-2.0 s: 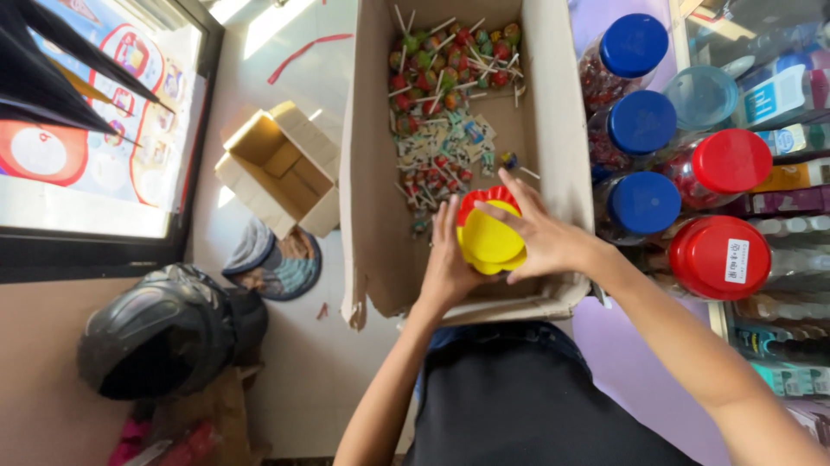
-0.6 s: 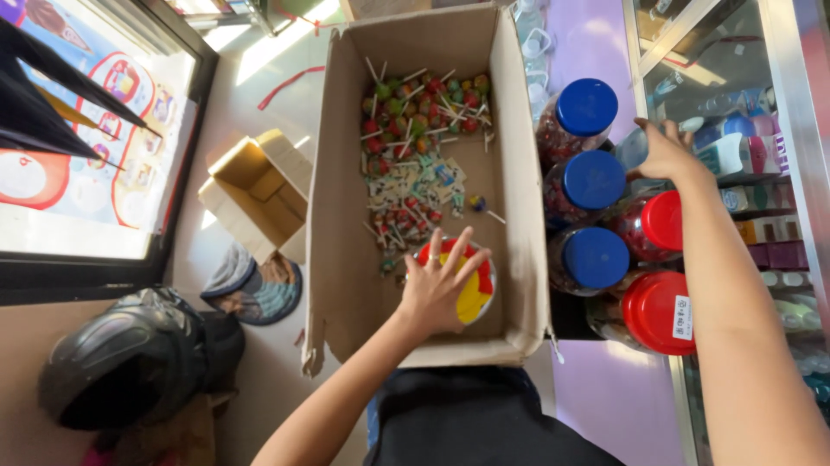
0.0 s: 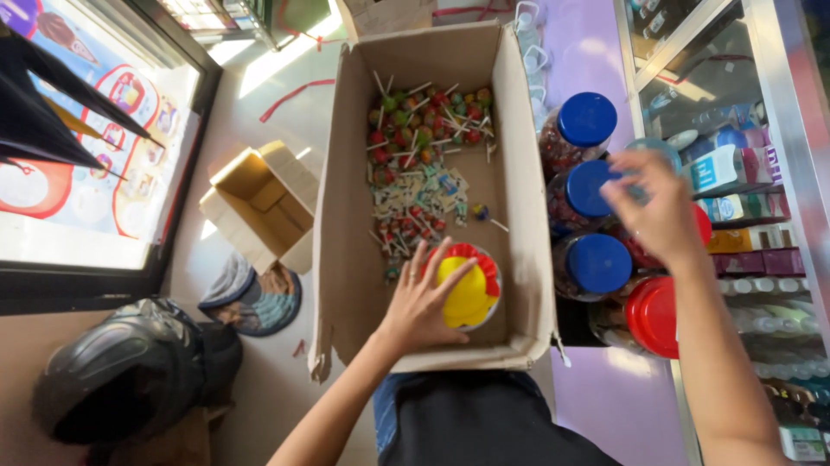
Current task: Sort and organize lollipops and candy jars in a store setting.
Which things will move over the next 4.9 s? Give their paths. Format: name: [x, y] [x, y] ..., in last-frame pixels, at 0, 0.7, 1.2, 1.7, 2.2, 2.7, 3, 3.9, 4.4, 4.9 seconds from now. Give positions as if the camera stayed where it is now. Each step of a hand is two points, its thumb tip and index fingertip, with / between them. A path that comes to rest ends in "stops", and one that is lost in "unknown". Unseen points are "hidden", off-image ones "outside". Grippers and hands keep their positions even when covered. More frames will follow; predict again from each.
yellow-lidded candy jar with colorful XXL label marked 8.00: [463, 286] [447, 275] [459, 241] [461, 235] [428, 209] [365, 210] [369, 208] [384, 185] [423, 169] [419, 126]
left hand: [460, 336]/[472, 260] [425, 310]/[419, 235] [420, 221]/[412, 165] [423, 238]/[408, 170] [385, 187]/[406, 150] [328, 161]/[367, 148] [320, 157]/[363, 144] [354, 114]/[400, 119] [409, 98]/[447, 114] [418, 53]/[450, 82]
right hand: [604, 190]/[610, 162] [480, 297]/[478, 235] [506, 276]/[523, 167] [499, 228]/[540, 159] [472, 228]/[510, 176] [402, 233]/[445, 198] [416, 232]/[433, 197] [418, 223]/[459, 202] [449, 202]/[502, 191] [435, 156]/[493, 155]

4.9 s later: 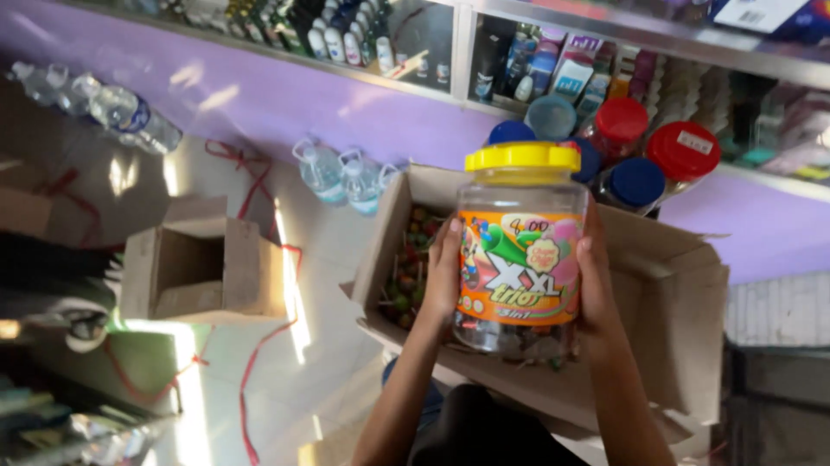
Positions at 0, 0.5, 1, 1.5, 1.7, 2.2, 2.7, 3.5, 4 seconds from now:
yellow-lidded candy jar with colorful XXL label marked 8.00: [519, 252] [468, 245] [461, 238] [484, 235] [488, 227] [477, 227] [459, 220] [476, 234] [501, 226]
left hand: [453, 224]/[473, 214] [411, 212]/[443, 217] [409, 202]/[442, 212] [422, 213]/[441, 200] [420, 216]/[438, 210] [402, 221]/[427, 215] [389, 212]/[432, 217] [401, 235]/[443, 244] [421, 236]/[457, 241]
right hand: [584, 240]/[584, 196] [517, 252]/[543, 213] [504, 251]/[534, 214] [538, 255]/[556, 208] [541, 246]/[554, 201] [533, 252]/[553, 201] [522, 236]/[537, 193] [593, 235]/[562, 220] [565, 244]/[584, 204]

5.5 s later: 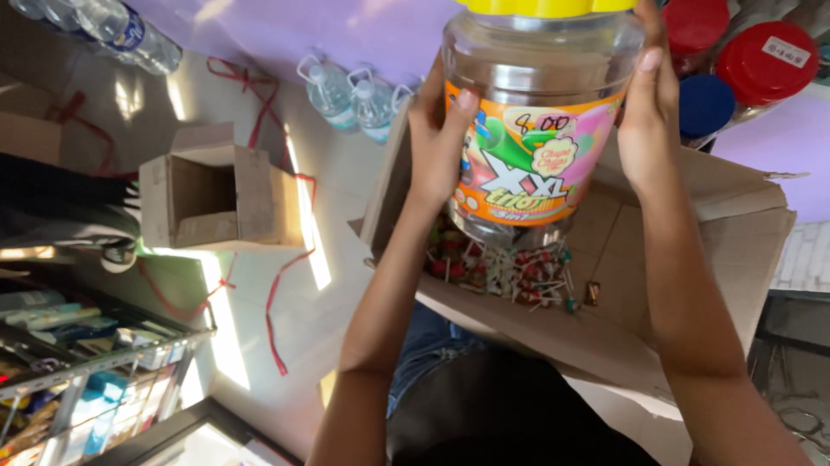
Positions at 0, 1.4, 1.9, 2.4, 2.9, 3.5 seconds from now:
yellow-lidded candy jar with colorful XXL label marked 8.00: [537, 127] [519, 131] [463, 171] [221, 97] outside outside
left hand: [470, 95]/[456, 44] [413, 54]/[444, 28] [381, 133]/[363, 32] [104, 53]/outside outside outside
right hand: [653, 56]/[634, 13] [651, 98]/[653, 17] [595, 102]/[559, 17] [292, 31]/outside outside outside

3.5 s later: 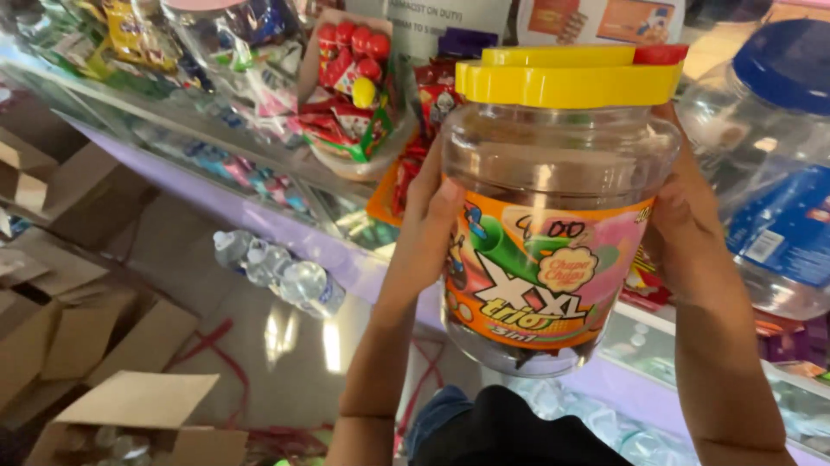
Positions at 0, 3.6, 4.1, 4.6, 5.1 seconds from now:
empty yellow-lidded jar with plain orange XXL label: hidden outside [825, 62] outside outside

